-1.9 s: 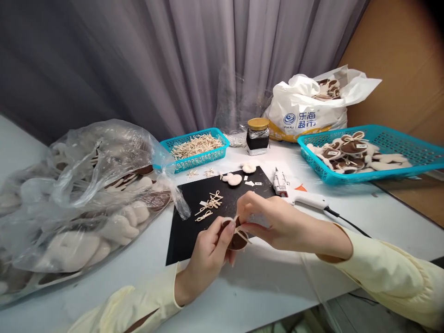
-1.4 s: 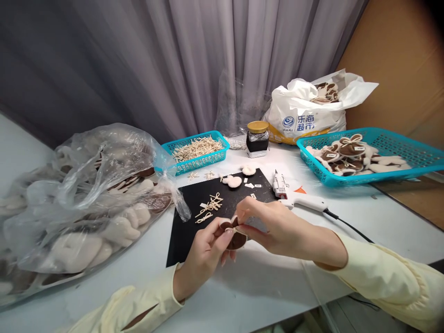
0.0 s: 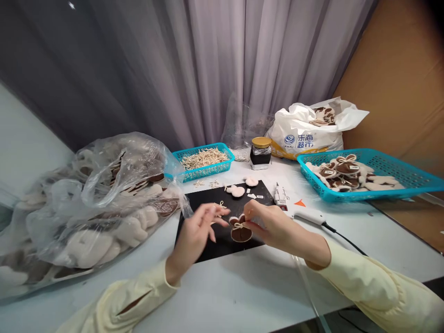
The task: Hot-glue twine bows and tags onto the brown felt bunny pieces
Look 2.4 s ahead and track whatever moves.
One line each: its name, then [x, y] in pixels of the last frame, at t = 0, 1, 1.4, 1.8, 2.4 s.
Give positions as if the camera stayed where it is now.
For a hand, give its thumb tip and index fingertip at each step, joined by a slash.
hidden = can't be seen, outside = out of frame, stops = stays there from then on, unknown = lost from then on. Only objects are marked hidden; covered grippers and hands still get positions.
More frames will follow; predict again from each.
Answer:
right hand: [251, 221]/[247, 221] [294, 208]/[285, 196] [257, 303]/[245, 275] [275, 279]/[271, 298] [314, 220]/[295, 204]

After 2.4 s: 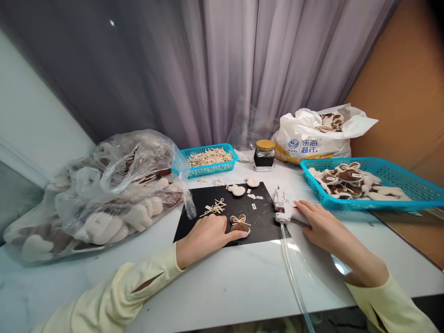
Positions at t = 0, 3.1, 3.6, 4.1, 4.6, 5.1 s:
brown felt bunny with twine bow: [240, 225] [238, 213] [238, 214] [230, 214] [215, 211] [213, 210]
white hot glue gun: [289, 211] hidden hidden [293, 240] [282, 208] [277, 213]
left hand: [244, 231]/[219, 238] [239, 224]/[245, 219] [238, 224]/[245, 219] [233, 226]/[237, 226] [218, 220]/[224, 216] [215, 218]/[220, 214]

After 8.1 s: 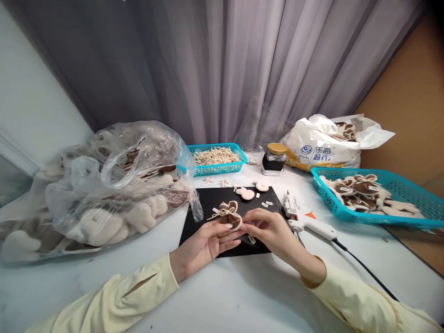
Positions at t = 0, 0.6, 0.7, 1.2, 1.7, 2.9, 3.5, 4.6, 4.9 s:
brown felt bunny with twine bow: [230, 216] [227, 216] [227, 217] [228, 214] [230, 217] [230, 217] [230, 219] [234, 223] [236, 226]
small white tag: [251, 240] [251, 231] [251, 230] [251, 222] [241, 225] [238, 226] [239, 228] [240, 235] [240, 235]
left hand: [233, 227]/[240, 220] [226, 225]/[236, 221] [226, 225]/[235, 222] [232, 225]/[237, 219] [236, 227]/[241, 219] [240, 225]/[243, 221] [241, 229]/[241, 223] [240, 232]/[245, 227] [241, 234]/[247, 230]
right hand: [241, 224]/[241, 226] [249, 229]/[232, 234] [248, 229]/[237, 235] [254, 221]/[254, 226] [245, 222]/[249, 227] [243, 224]/[247, 228] [243, 224]/[248, 227] [248, 228]/[255, 219] [246, 232]/[253, 222]

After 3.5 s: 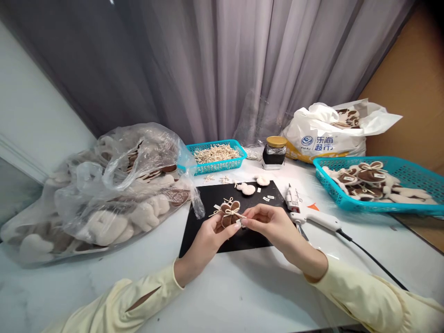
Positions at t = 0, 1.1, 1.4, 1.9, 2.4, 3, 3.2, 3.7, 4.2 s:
brown felt bunny with twine bow: [230, 215] [234, 219] [235, 222] [238, 223] [231, 220] [234, 224] [237, 226] [243, 233] [243, 234]
small white tag: [239, 223] [241, 230] [240, 230] [239, 229] [237, 229] [240, 230] [240, 230] [248, 239] [252, 244]
left hand: [240, 224]/[241, 218] [240, 227]/[245, 222] [241, 229]/[247, 225] [243, 228]/[249, 234] [241, 225]/[238, 233] [243, 226]/[239, 235] [241, 224]/[243, 235] [246, 233]/[251, 242] [251, 239]/[249, 246]
right hand: [242, 219]/[247, 222] [246, 223]/[254, 214] [244, 227]/[252, 216] [246, 227]/[255, 216] [300, 210]/[297, 204] [316, 218]/[308, 208] [310, 215]/[304, 205] [261, 246]/[255, 241] [258, 248]/[255, 247]

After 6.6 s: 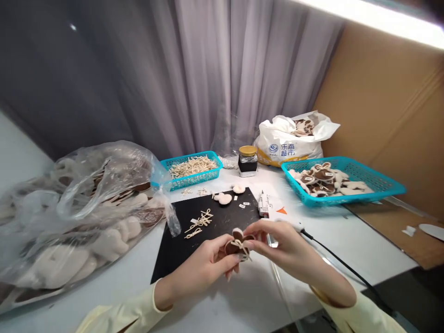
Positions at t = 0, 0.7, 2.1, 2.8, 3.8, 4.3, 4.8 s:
white hot glue gun: [268, 215] [268, 215] [269, 215] [287, 220] [277, 237] [276, 239] [276, 242]
small white tag: [243, 257] [255, 224] [255, 224] hidden hidden hidden hidden
brown felt bunny with white back: [223, 198] [223, 198] hidden [223, 227] [225, 230] stops
left hand: [243, 254]/[246, 251] [238, 238]/[241, 244] unknown
right hand: [248, 243]/[244, 237] [321, 201]/[313, 194] [302, 228]/[277, 210] [283, 240]/[282, 248] [272, 254]/[268, 259] [272, 258]/[270, 265] [273, 258]/[269, 264]

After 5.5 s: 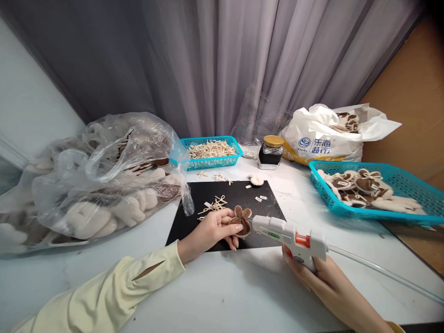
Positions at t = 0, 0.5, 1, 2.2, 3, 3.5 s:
white hot glue gun: [296, 241] [298, 243] [296, 246] [302, 244] [313, 236] [290, 226]
brown felt bunny with white back: [241, 221] [241, 220] [242, 221] [242, 219] [239, 215] [233, 237]
left hand: [244, 226]/[246, 224] [244, 225]/[246, 222] [246, 226]/[246, 223] [244, 225]/[243, 220] [241, 223]/[239, 216] [222, 240]/[233, 237]
right hand: [291, 257]/[289, 267] [293, 261]/[281, 258] [291, 262]/[281, 256] [294, 257]/[290, 267] [301, 248]/[291, 253] [316, 239]/[298, 223]

